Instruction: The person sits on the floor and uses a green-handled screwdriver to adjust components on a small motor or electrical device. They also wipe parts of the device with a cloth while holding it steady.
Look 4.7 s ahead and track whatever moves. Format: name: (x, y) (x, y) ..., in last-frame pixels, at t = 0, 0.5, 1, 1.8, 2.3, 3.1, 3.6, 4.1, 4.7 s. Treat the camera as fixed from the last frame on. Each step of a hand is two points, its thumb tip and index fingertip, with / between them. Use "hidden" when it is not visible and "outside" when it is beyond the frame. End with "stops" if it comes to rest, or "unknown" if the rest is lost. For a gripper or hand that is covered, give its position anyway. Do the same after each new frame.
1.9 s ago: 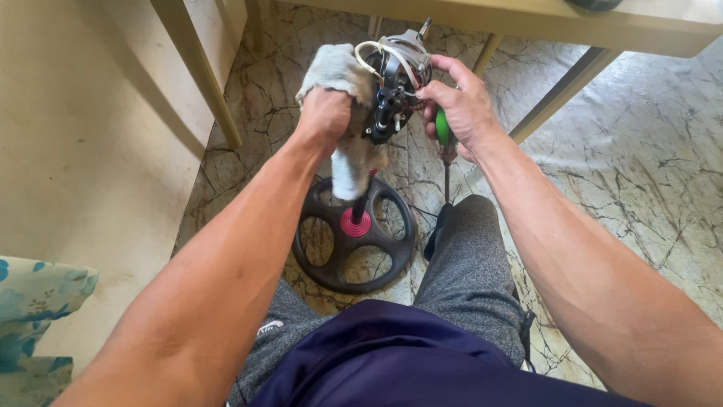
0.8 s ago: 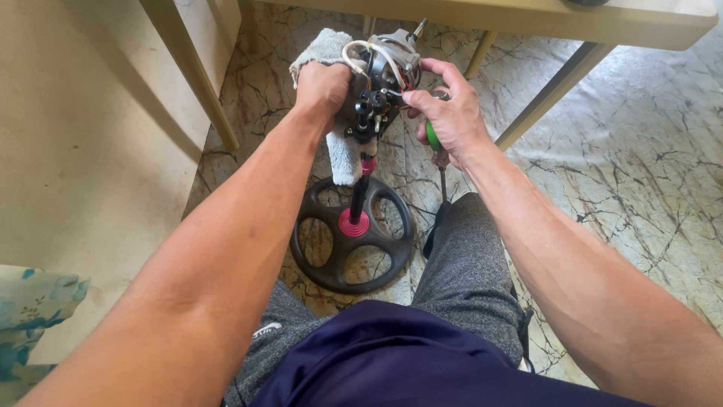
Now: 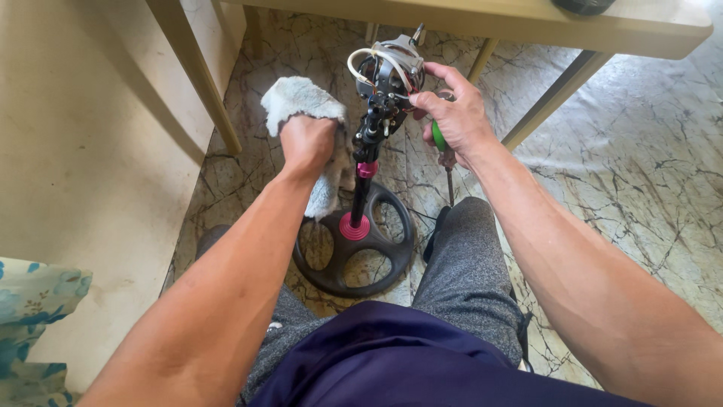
green-handled screwdriver: (444, 147) (443, 147) (440, 149) (433, 150) (429, 156) (422, 139) (433, 121) (428, 127) (434, 125)
dirty white cloth: (316, 119) (323, 139) (316, 129) (317, 148) (372, 184) (335, 140) (347, 163) (320, 140) (337, 105)
stand fan with exposed motor: (387, 81) (386, 83) (384, 82) (382, 83) (372, 86) (378, 83) (385, 85) (375, 82) (381, 81)
left hand: (329, 123)/(320, 136) (308, 124)/(322, 138) (286, 110)/(300, 105) (276, 97)/(285, 96) (366, 162)/(378, 155) (316, 118)/(336, 116) (334, 125)/(354, 121) (307, 95)/(299, 105) (334, 97)/(336, 115)
right hand: (414, 100)/(423, 64) (414, 101)/(423, 63) (418, 94)/(433, 67) (410, 97)/(412, 87) (412, 106)/(427, 75) (425, 88)/(417, 93) (439, 66)/(433, 69) (426, 72)/(419, 78) (434, 70)/(424, 77)

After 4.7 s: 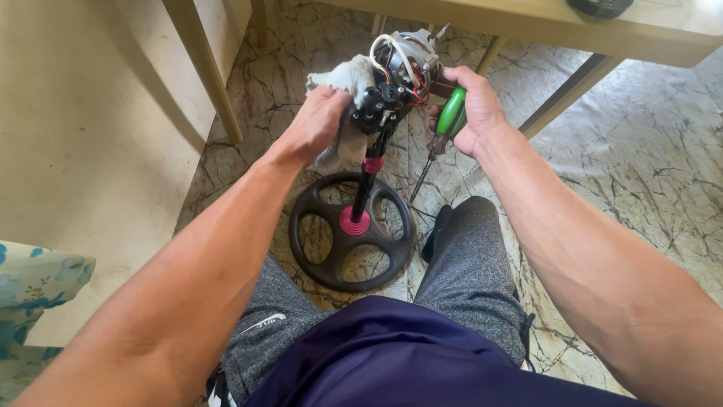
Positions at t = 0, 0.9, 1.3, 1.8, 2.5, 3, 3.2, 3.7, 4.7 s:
dirty white cloth: (348, 102) (382, 118) (378, 96) (361, 148) (357, 157) (369, 151) (357, 155) (360, 126) (351, 149)
stand fan with exposed motor: (393, 79) (415, 87) (411, 86) (412, 83) (406, 89) (406, 86) (403, 86) (401, 83) (400, 77)
left hand: (345, 93)/(346, 112) (384, 118)/(397, 99) (386, 109)/(375, 110) (392, 88)/(386, 91) (384, 98)/(380, 103) (383, 100)/(386, 98) (377, 96)/(374, 93) (352, 95)/(356, 77) (379, 89)/(370, 99)
right hand: (448, 71)/(436, 77) (451, 47)/(433, 66) (448, 53)/(444, 66) (446, 57)/(439, 67) (444, 64)/(436, 81) (443, 64)/(435, 83) (441, 68)/(432, 85) (443, 63)/(441, 72) (445, 61)/(442, 77)

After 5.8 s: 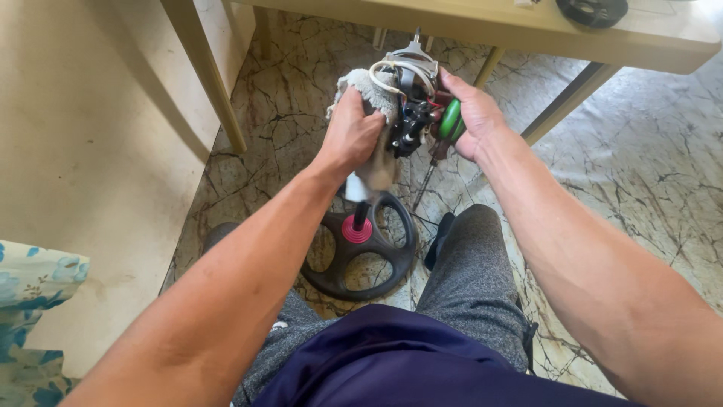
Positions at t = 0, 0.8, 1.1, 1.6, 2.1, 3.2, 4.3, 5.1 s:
dirty white cloth: (378, 141) (360, 161) (362, 160) (364, 152) (355, 157) (358, 133) (364, 157) (357, 159)
left hand: (377, 109)/(373, 96) (380, 107)/(367, 112) (377, 103)/(376, 107) (372, 110)/(383, 105) (375, 95)/(378, 102) (349, 98)/(369, 102) (379, 110)/(365, 122) (376, 104)/(376, 112)

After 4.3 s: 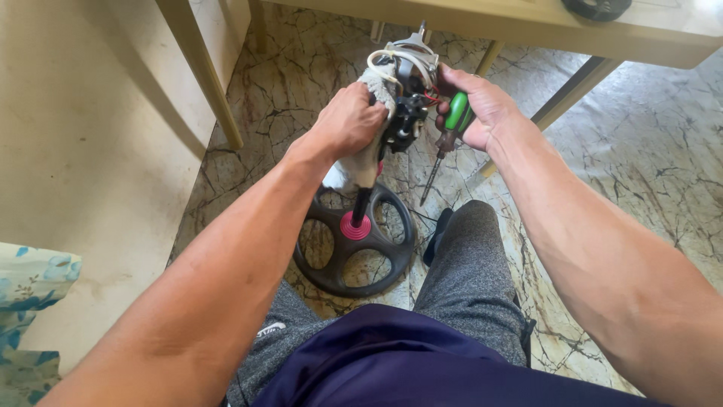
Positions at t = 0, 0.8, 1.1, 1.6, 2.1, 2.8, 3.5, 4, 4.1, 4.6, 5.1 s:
dirty white cloth: (364, 153) (357, 155) (384, 142) (387, 46) (388, 64) (341, 115) (375, 142) (380, 138) (384, 150) (372, 120) (359, 160)
left hand: (379, 105)/(365, 117) (377, 99)/(376, 107) (372, 114)/(390, 108) (383, 43)/(370, 18) (397, 52)/(407, 34) (318, 86)/(322, 72) (371, 106)/(375, 87) (371, 92)/(380, 78) (374, 98)/(381, 87) (369, 79)/(383, 63) (347, 124)/(355, 108)
right hand: (446, 68)/(442, 79) (445, 76)/(438, 85) (445, 72)/(440, 79) (437, 71)/(444, 73) (433, 75)/(436, 70) (439, 63)/(438, 60) (443, 61)/(438, 58) (446, 58)/(438, 56) (447, 58)/(438, 55) (446, 63)/(441, 60) (440, 63)/(434, 61)

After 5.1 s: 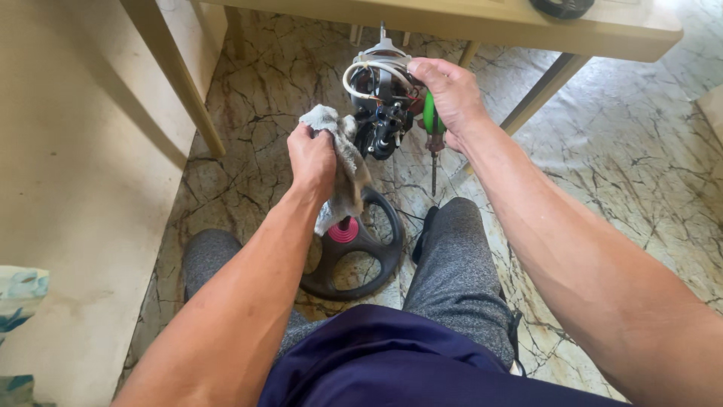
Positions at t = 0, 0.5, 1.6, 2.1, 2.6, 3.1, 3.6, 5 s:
green-handled screwdriver: (432, 127) (434, 161) (404, 250) (403, 203) (406, 203) (404, 202) (421, 125) (443, 136)
dirty white cloth: (342, 164) (353, 174) (349, 210) (357, 181) (356, 186) (355, 203) (374, 205) (387, 197)
left hand: (328, 129)/(335, 113) (355, 121)/(367, 120) (344, 170)/(347, 163) (366, 129)/(357, 123) (353, 152)/(348, 142) (368, 139)/(366, 142) (373, 138)/(377, 149) (368, 143)/(391, 150)
right hand: (414, 66)/(409, 64) (416, 96)/(416, 102) (361, 200)/(356, 192) (395, 142)/(386, 147) (394, 145)/(396, 141) (394, 147)/(397, 142) (389, 118)/(399, 116) (414, 108)/(412, 118)

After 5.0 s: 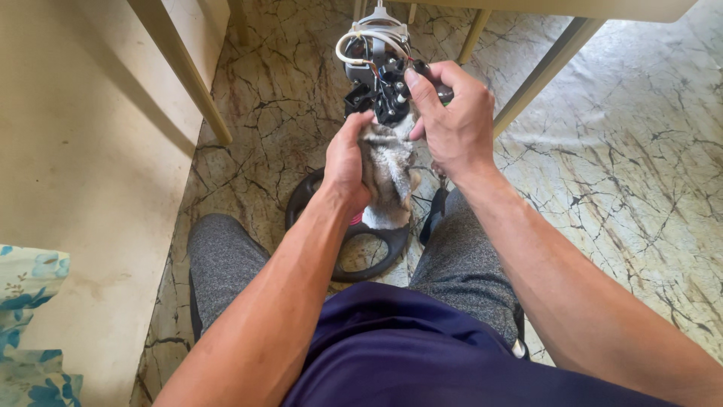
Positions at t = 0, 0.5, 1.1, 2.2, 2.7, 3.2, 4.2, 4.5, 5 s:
green-handled screwdriver: (441, 102) (427, 148) (429, 153) (429, 147) (467, 111) (464, 101) (502, 92) (509, 85) (506, 84)
dirty white cloth: (387, 170) (366, 137) (370, 178) (392, 179) (389, 187) stops
left hand: (366, 115)/(391, 121) (349, 120)/(351, 105) (354, 129)/(347, 104) (381, 104)/(396, 114) (371, 110)/(388, 121) (364, 116)/(381, 123) (369, 128)/(383, 133) (372, 127)/(386, 135) (375, 128)/(390, 132)
right hand: (410, 73)/(409, 85) (402, 83)/(401, 89) (404, 85)/(404, 89) (400, 149)/(406, 144) (472, 69)/(474, 43) (455, 99)/(498, 49) (480, 89)/(545, 43) (486, 86)/(552, 42) (489, 85)/(553, 39)

